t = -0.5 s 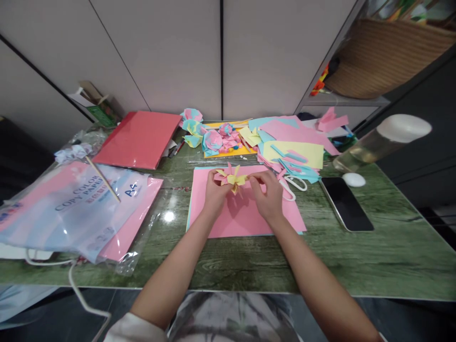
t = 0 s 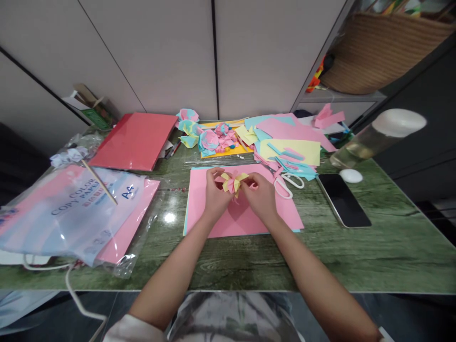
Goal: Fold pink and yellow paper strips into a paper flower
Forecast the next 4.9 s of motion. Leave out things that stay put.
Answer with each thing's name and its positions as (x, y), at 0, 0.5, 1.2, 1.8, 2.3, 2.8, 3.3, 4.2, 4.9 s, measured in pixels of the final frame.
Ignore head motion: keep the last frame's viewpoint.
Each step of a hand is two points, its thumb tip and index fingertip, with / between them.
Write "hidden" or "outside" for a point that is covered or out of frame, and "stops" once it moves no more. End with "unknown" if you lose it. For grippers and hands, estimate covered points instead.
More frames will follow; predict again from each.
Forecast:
pink and yellow paper flower: (233, 183) (233, 182) (231, 179) (234, 196) (233, 206) (236, 195) (234, 180) (233, 197) (232, 195)
left hand: (240, 187)/(224, 172) (240, 187)/(223, 173) (231, 183)/(222, 174) (231, 196)/(233, 187) (235, 206)/(238, 198) (234, 200)/(238, 186) (231, 187)/(229, 175) (229, 203)/(235, 186) (228, 200)/(232, 186)
right hand: (244, 183)/(243, 184) (244, 184)/(242, 184) (244, 181)/(238, 177) (242, 193)/(237, 192) (236, 205)/(237, 204) (241, 190)/(239, 190) (246, 181)/(244, 175) (234, 198)/(237, 196) (240, 197)/(236, 195)

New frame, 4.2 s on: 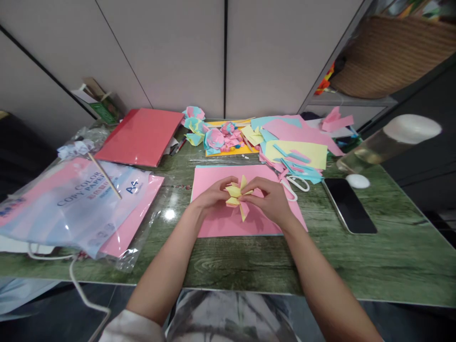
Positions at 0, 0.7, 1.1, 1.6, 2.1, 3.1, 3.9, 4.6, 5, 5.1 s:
pink and yellow paper flower: (239, 197) (237, 195) (236, 182) stops
left hand: (234, 202)/(241, 186) (233, 199)/(237, 186) (233, 189)/(231, 175) (239, 184)/(233, 176) (242, 187)/(233, 177) (241, 183)/(228, 175) stops
right hand: (240, 198)/(242, 196) (246, 196)/(242, 195) (250, 186)/(247, 180) (249, 184)/(246, 177) (248, 183)/(245, 180) (248, 185)/(248, 187) (249, 183)/(246, 176) (247, 183)/(243, 181) stops

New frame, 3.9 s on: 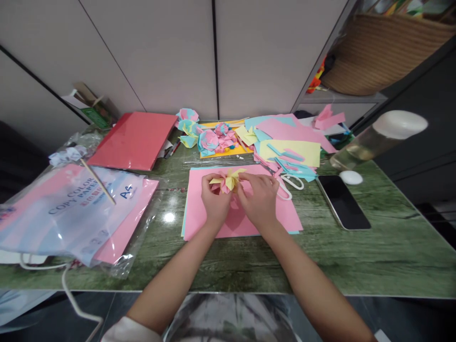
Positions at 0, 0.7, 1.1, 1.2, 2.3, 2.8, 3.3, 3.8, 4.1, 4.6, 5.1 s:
left hand: (234, 184)/(220, 178) (235, 186)/(223, 179) (234, 186)/(223, 180) (234, 186)/(223, 180) (233, 185)/(222, 179) (232, 188)/(221, 179) (226, 183)/(231, 180) (233, 184)/(228, 181) (235, 185)/(235, 182) stops
right hand: (242, 184)/(239, 177) (241, 184)/(236, 182) (241, 186)/(236, 182) (241, 186)/(236, 182) (243, 187)/(245, 193) (237, 191)/(239, 198) (237, 190)/(238, 186) (245, 188)/(239, 186) (246, 188)/(241, 189) (243, 186)/(240, 184) (243, 183)/(242, 183)

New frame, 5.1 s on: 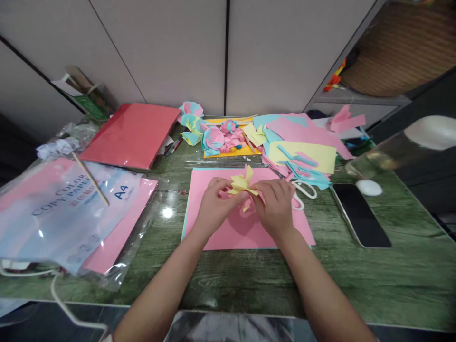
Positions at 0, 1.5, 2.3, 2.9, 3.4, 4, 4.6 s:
left hand: (243, 193)/(242, 190) (245, 195)/(240, 192) (243, 194)/(244, 190) (242, 193)/(242, 191) (243, 194)/(245, 189) (244, 195)/(242, 191) (240, 199)/(240, 199)
right hand: (254, 191)/(253, 191) (249, 194)/(248, 194) (249, 194)/(248, 195) (249, 196)/(246, 194) (249, 195)/(247, 195) (253, 200)/(248, 195) (253, 203)/(249, 199)

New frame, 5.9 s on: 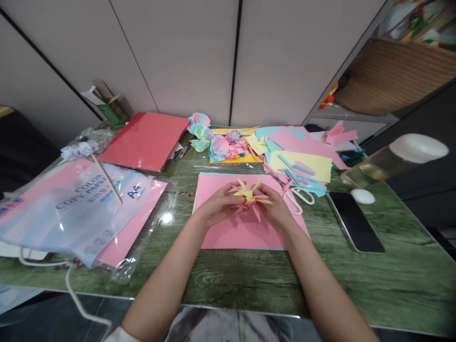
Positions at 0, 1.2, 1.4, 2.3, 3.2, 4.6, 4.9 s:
left hand: (246, 200)/(247, 185) (250, 193)/(250, 185) (247, 191)/(248, 185) (240, 189)/(241, 191) (233, 185)/(234, 188) (239, 186)/(238, 190) (237, 188)/(237, 191)

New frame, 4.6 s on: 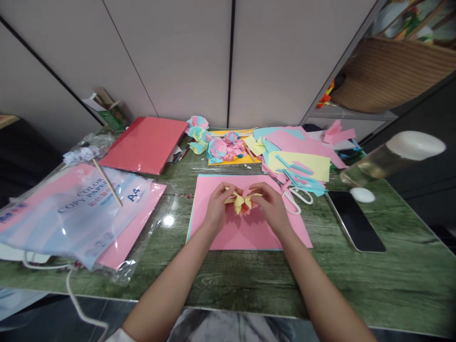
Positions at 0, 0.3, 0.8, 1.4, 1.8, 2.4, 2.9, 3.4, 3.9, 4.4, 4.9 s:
pink and yellow paper flower: (242, 201) (240, 203) (240, 203) (244, 205) (243, 206) (240, 206) (240, 206) (240, 206) (242, 210) stops
left hand: (235, 187)/(235, 191) (234, 189)/(234, 192) (233, 189)/(233, 192) (240, 197)/(244, 192) (245, 197)/(242, 194) (244, 196)/(239, 194) (243, 197)/(238, 192) (243, 198)/(235, 196) (244, 201)/(238, 200) (243, 204)/(241, 203) (243, 198)/(238, 198)
right hand: (254, 198)/(249, 191) (254, 197)/(246, 192) (253, 197)/(247, 194) (253, 198)/(245, 195) (252, 198)/(243, 194) (251, 198)/(243, 194) (251, 199)/(244, 196) (250, 199)/(244, 197) stops

